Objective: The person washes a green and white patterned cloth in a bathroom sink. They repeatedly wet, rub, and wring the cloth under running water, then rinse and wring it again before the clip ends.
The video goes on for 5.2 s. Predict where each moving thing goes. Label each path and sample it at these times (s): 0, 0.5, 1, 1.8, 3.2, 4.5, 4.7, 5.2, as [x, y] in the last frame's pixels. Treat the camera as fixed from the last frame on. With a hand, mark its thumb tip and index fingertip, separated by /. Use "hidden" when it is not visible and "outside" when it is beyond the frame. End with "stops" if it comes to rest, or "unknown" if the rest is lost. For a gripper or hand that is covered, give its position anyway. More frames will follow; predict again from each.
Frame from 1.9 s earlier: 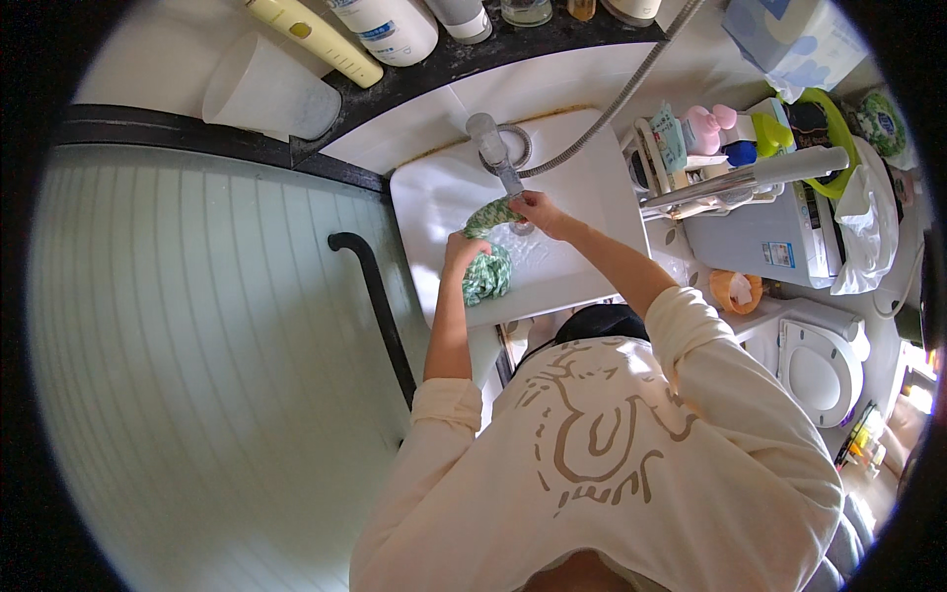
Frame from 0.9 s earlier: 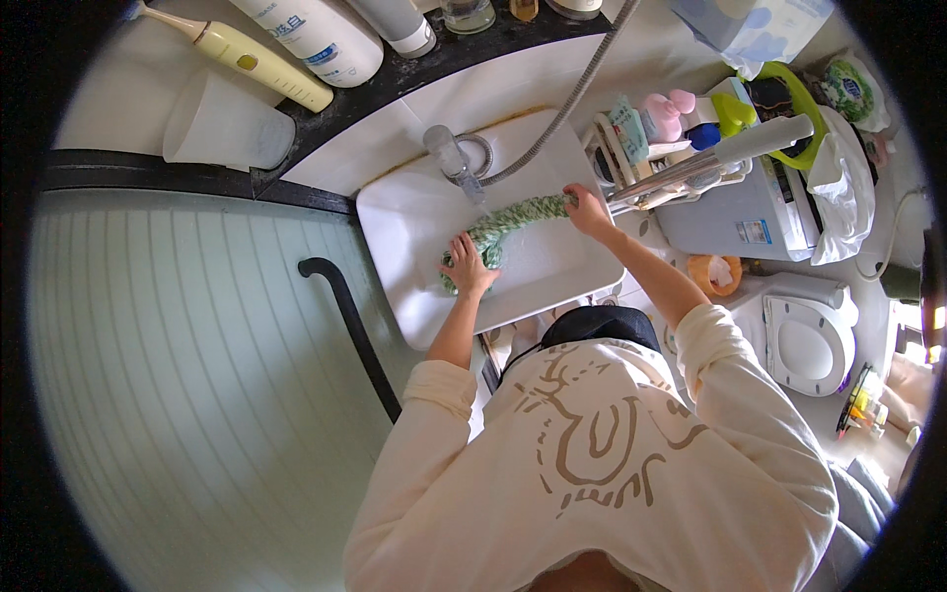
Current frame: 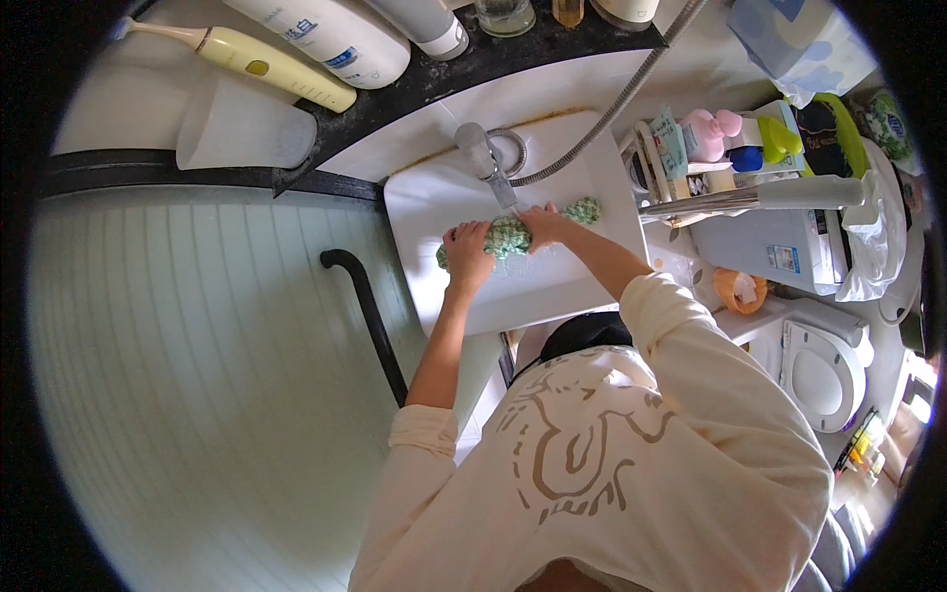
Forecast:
green and white patterned cloth: [507, 235] [512, 231] [523, 219] [528, 214] [552, 197] [553, 204] [561, 204] [524, 225]
left hand: [486, 246]/[489, 226] [473, 231]/[475, 208] [493, 235]/[490, 228] [498, 233]/[501, 223] [537, 205]/[533, 205] [541, 216]/[509, 206] [544, 215]/[521, 204] [489, 239]/[486, 239]
right hand: [534, 258]/[514, 220] [527, 254]/[528, 246] [553, 233]/[544, 208] [548, 219]/[546, 209] [574, 221]/[588, 196] [527, 205]/[502, 209] [548, 215]/[539, 224] [581, 250]/[584, 215]

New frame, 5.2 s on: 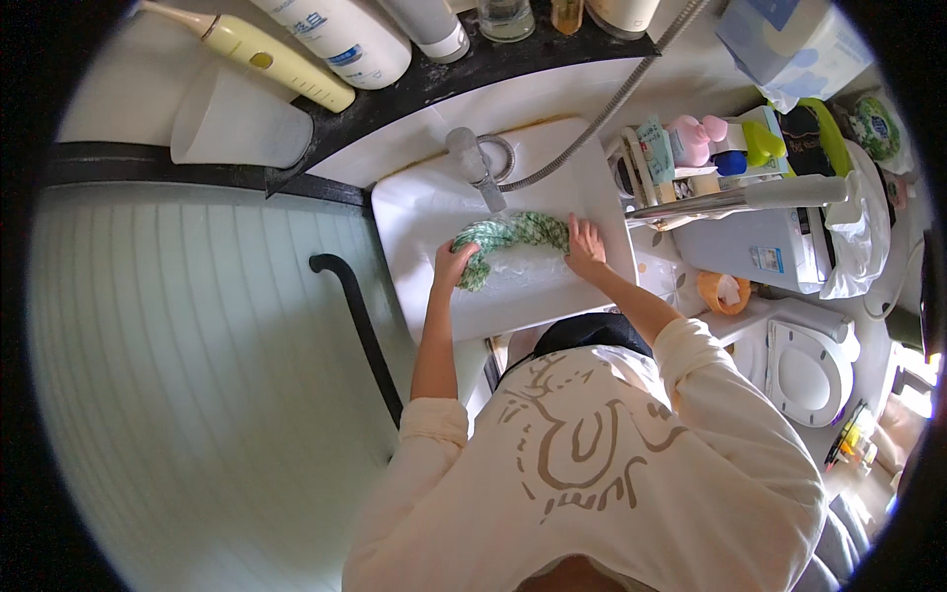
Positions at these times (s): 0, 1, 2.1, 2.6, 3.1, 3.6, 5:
green and white patterned cloth: [511, 231] [488, 250] [480, 260] [502, 257] [511, 253] [504, 228] [498, 242]
left hand: [476, 245]/[473, 244] [535, 239]/[523, 210] [490, 260]/[482, 259] [519, 240]/[500, 221] [504, 273]/[487, 250] [484, 243]/[470, 230] [500, 239]/[497, 242]
right hand: [567, 255]/[570, 220] [541, 228]/[536, 212] [515, 231]/[501, 217] [554, 210]/[538, 196] [586, 221]/[571, 207] [567, 260]/[559, 241] [535, 217]/[534, 199]

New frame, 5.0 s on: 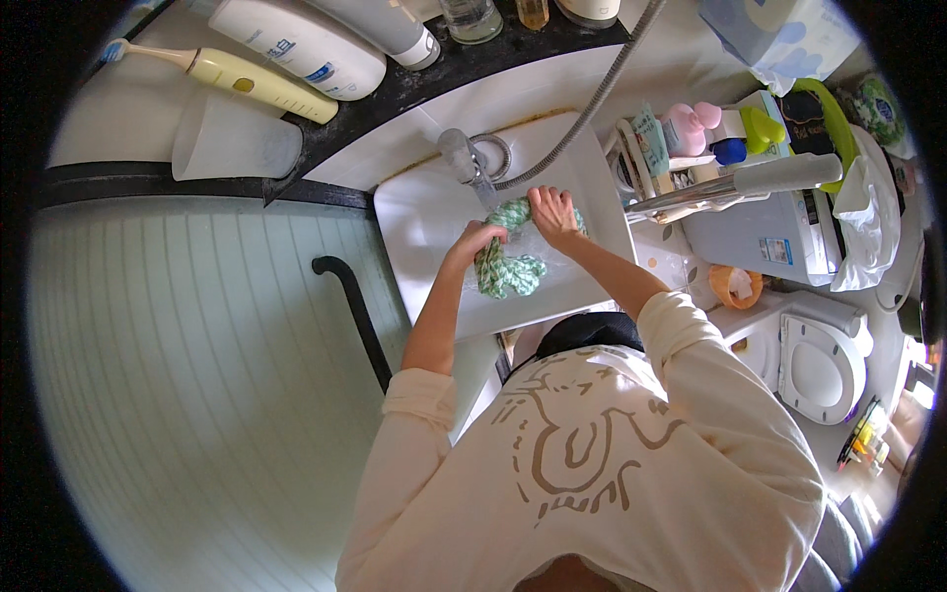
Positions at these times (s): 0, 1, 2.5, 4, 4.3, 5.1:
green and white patterned cloth: [500, 240] [527, 217] [542, 246] [539, 219] [544, 216] [529, 230]
left hand: [501, 237]/[499, 240] [521, 232]/[510, 212] [500, 227]/[495, 216] [532, 227]/[532, 210] [528, 227]/[523, 209] [508, 240]/[507, 238]
right hand: [537, 214]/[534, 196] [548, 238]/[550, 212] [523, 239]/[529, 229] [538, 212]/[536, 188] [534, 218]/[538, 192] [508, 202]/[521, 213]

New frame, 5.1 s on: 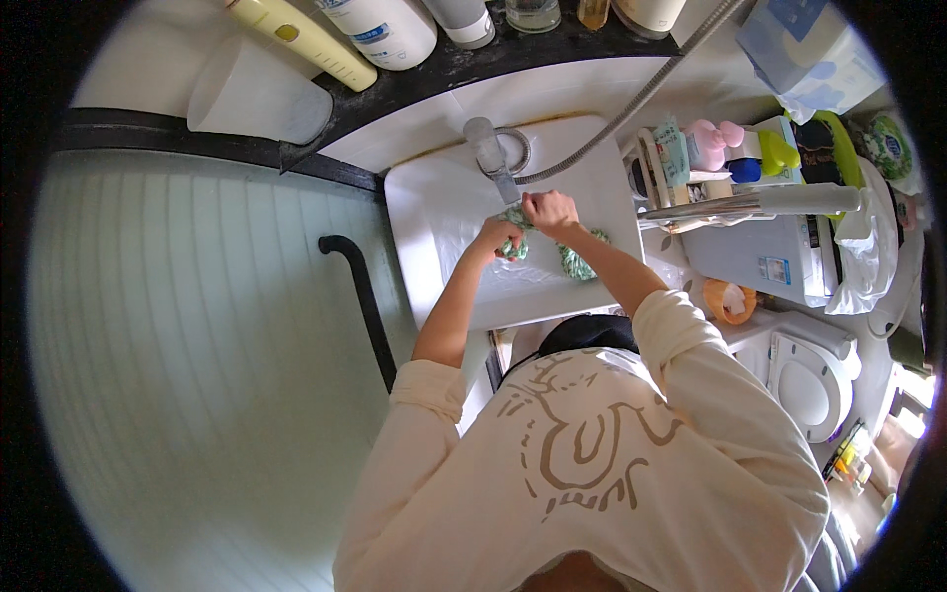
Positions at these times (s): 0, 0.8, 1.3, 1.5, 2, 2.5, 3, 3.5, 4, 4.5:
green and white patterned cloth: [539, 228] [510, 243] [518, 239] [527, 230] [505, 215] [483, 218] [489, 227] [489, 238] [508, 242] [491, 264]
left hand: [517, 237]/[516, 234] [470, 265]/[438, 247] [537, 251]/[541, 216] [540, 231]/[531, 217] [506, 215]/[492, 205] [480, 226]/[467, 219] [492, 240]/[484, 236] [498, 239]/[494, 240] [535, 231]/[524, 207] [517, 264]/[518, 224]
right hand: [521, 198]/[532, 210] [559, 242]/[573, 216] [570, 232]/[577, 208] [583, 218]/[593, 199] [569, 204]/[564, 203] [536, 206]/[523, 232] [541, 225]/[532, 205] [531, 216]/[523, 198] [571, 227]/[567, 208] [540, 207]/[534, 206]

